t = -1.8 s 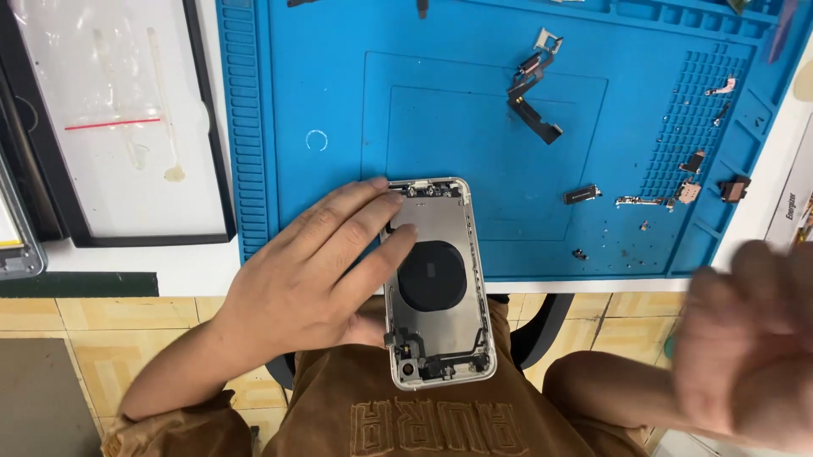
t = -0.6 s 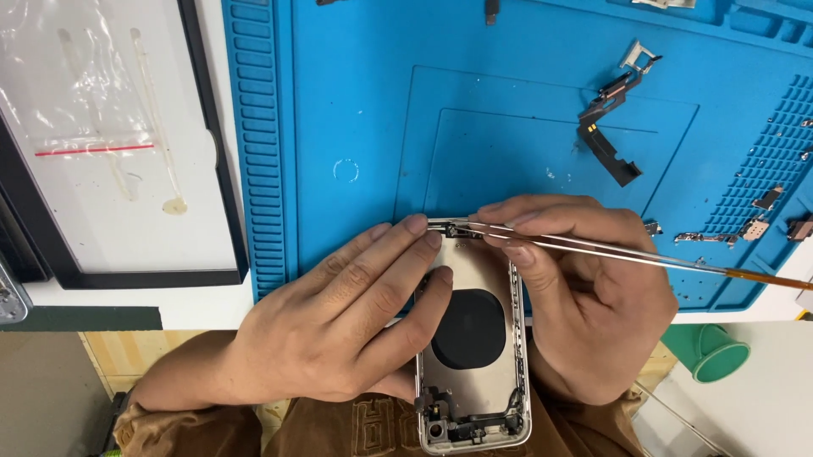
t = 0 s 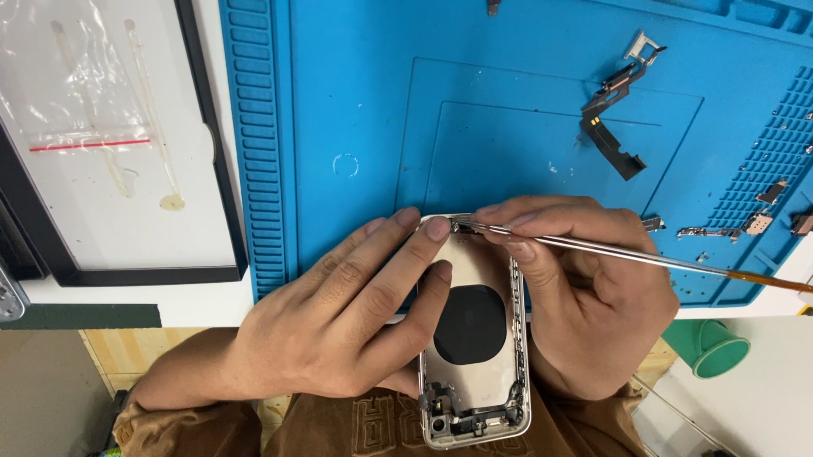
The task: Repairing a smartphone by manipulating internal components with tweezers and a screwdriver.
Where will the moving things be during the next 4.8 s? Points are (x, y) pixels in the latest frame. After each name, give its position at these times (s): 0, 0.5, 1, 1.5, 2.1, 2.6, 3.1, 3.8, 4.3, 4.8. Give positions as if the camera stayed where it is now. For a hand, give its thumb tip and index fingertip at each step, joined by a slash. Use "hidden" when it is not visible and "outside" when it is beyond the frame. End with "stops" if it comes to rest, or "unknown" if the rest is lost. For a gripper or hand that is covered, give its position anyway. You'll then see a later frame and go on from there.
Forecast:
open white phone housing: (473, 329) (473, 329) (471, 332) (470, 331) (473, 307) (487, 323) (492, 342) (491, 366) (491, 366) (485, 359)
metal tweezers with orange tape: (628, 255) (630, 268) (633, 272) (631, 265) (661, 309) (680, 360) (740, 424) outside outside outside
left hand: (432, 407)/(443, 273) (433, 405)/(444, 268) (434, 410)/(444, 272) (429, 407)/(444, 270) (442, 326)/(449, 266) (458, 373)/(468, 280) (442, 364)/(459, 306) outside (12, 399)/(22, 434) (459, 346)/(506, 337)
right hand: (513, 232)/(526, 224) (511, 241)/(515, 231) (508, 239)/(511, 234) (519, 244)/(523, 234) (579, 279)/(577, 278) (583, 333)/(586, 322) (632, 390)/(639, 374) outside (628, 441)/(629, 416) (633, 430)/(643, 407)

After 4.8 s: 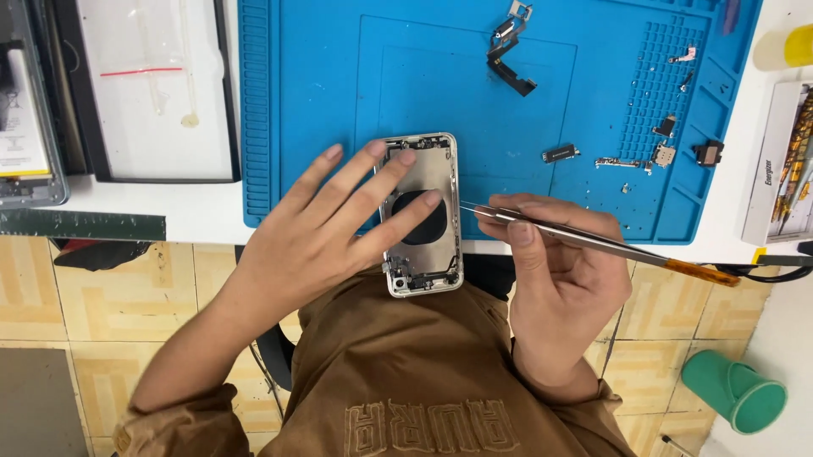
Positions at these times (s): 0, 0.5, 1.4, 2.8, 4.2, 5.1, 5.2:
open white phone housing: (419, 215) (411, 202) (411, 183) (412, 186) (454, 229) (435, 250) (433, 248)
metal tweezers with orange tape: (594, 242) (582, 160) (558, 164) (560, 178) outside stops
left hand: (404, 224)/(433, 193) (397, 206)/(427, 171) (401, 175)/(427, 160) (402, 183)/(424, 165) (398, 246)/(470, 200) (344, 268)/(350, 205) (336, 244)/(341, 187)
right hand: (519, 217)/(530, 209) (497, 115)/(510, 112) (480, 123)/(482, 122) (480, 126)/(479, 114) outside (403, 310)/(439, 252) (395, 323)/(439, 247)

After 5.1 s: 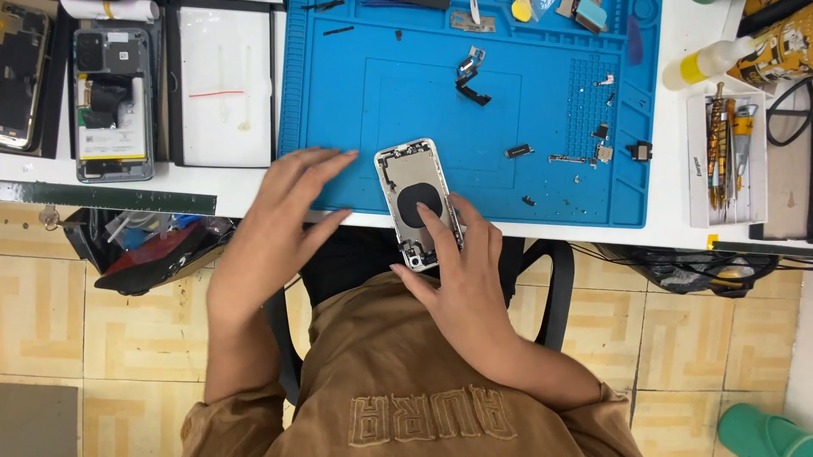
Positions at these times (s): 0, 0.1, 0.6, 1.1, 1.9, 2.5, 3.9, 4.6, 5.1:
open white phone housing: (418, 204) (417, 202) (415, 193) (413, 178) (414, 174) (413, 177) (405, 188) stops
black charging port flex cable: (465, 85) (465, 85) (465, 85) (465, 85) (465, 85) (465, 85) (400, 171) stops
left hand: (349, 212)/(354, 154) (344, 187)/(348, 146) (371, 146)/(378, 128) (365, 155)/(371, 137) (363, 143)/(395, 130) (362, 145)/(394, 132) (370, 188)/(370, 134) (373, 139)/(380, 122) (396, 146)/(393, 140)
right hand: (396, 264)/(421, 206) (389, 272)/(422, 203) (419, 183)/(411, 143) (412, 180)/(409, 135) (408, 180)/(419, 133) (412, 182)/(418, 135) (408, 188)/(402, 168) (392, 178)/(391, 161) (387, 177)/(384, 160)

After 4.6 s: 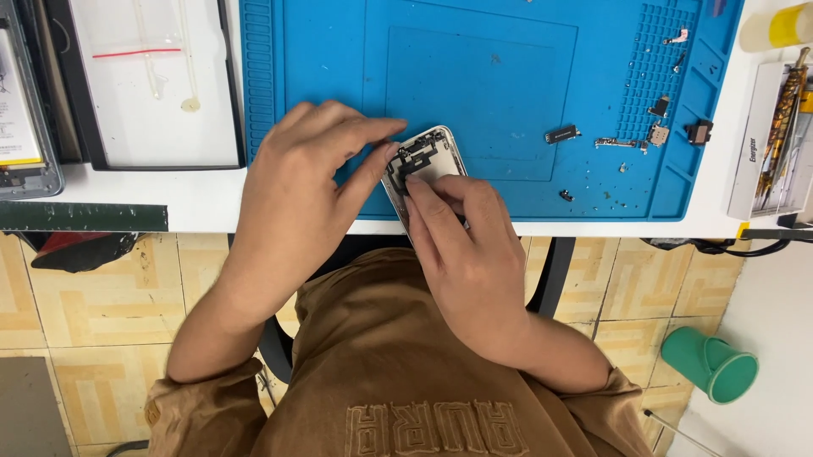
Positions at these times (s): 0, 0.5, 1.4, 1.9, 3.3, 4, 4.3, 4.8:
open white phone housing: (434, 203) (435, 203) (443, 196) (440, 185) (443, 172) (443, 173) (442, 178) (461, 191)
black charging port flex cable: (412, 160) (412, 161) (412, 159) (408, 168) (408, 169) (408, 169) (408, 176) (411, 169)
left hand: (394, 149)/(404, 122) (421, 150)/(415, 140) (422, 135)/(421, 130) (426, 122)/(424, 120) (386, 150)/(403, 128) (383, 156)/(400, 131) (416, 143)/(416, 107) (432, 135)/(430, 130)
right hand: (418, 198)/(418, 178) (410, 196)/(409, 178) (468, 174)/(456, 143) (462, 164)/(431, 135) (461, 155)/(430, 127) (456, 157)/(429, 126) (458, 158)/(432, 130) (463, 177)/(462, 133)

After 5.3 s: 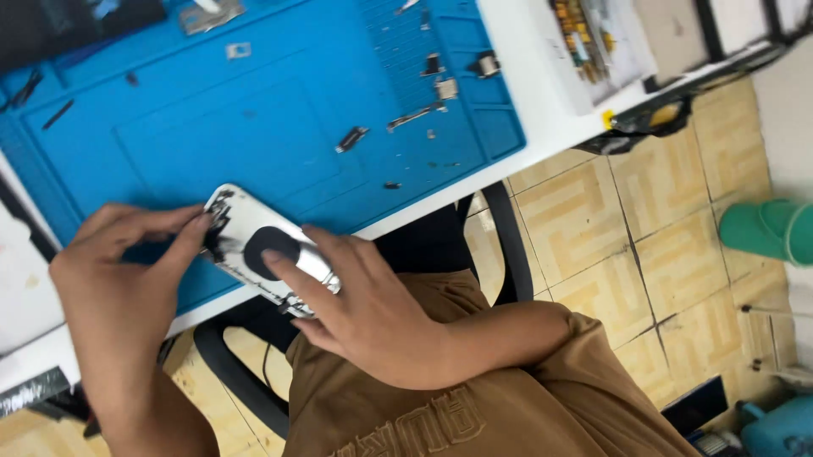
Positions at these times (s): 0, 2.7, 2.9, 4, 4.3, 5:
open white phone housing: (271, 251) (257, 246) (255, 246) (250, 247) (251, 259) (251, 259)
black charging port flex cable: (217, 231) (199, 224) (196, 225) (191, 226) (188, 235) hidden
grey and orange screwdriver: hidden hidden (718, 42) (469, 183) (495, 191) (243, 211)
left hand: (203, 219)/(196, 213) (187, 209)/(178, 198) (185, 210)/(176, 199) (175, 206)/(170, 201) (148, 205)/(152, 201) (139, 321)/(14, 277)
right hand: (294, 313)/(273, 256) outside/(634, 36) (742, 26)/(676, 51) (453, 188)/(476, 170) (473, 192)/(501, 174) (267, 203)/(258, 164)

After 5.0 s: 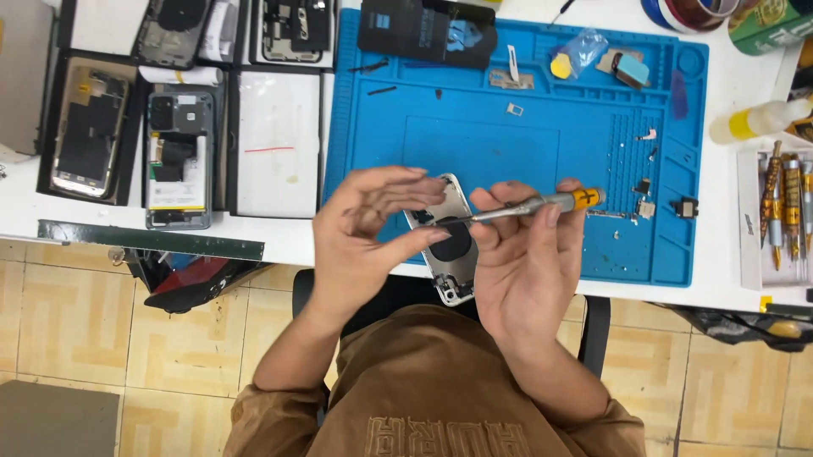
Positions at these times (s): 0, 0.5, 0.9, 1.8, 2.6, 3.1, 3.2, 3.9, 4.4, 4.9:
open white phone housing: (447, 240) (447, 240) (447, 240) (447, 240) (447, 240) (449, 224) (447, 223) stops
grey and orange screwdriver: (523, 207) (507, 207) (475, 244) (484, 266) (501, 280) (471, 222) (468, 216) (461, 204) stops
left hand: (446, 238)/(416, 172) (454, 210)/(444, 196) (454, 210)/(454, 196) (433, 221)/(443, 215) (422, 212)/(447, 196) (430, 180)/(427, 165) (432, 177)/(429, 165) stops
right hand: (551, 210)/(558, 184) (529, 215)/(524, 198) (478, 258)/(479, 237) (491, 284)/(485, 257) (491, 288)/(501, 263) (475, 233)/(478, 212) (473, 228)/(474, 205) (469, 216)/(468, 197) stops

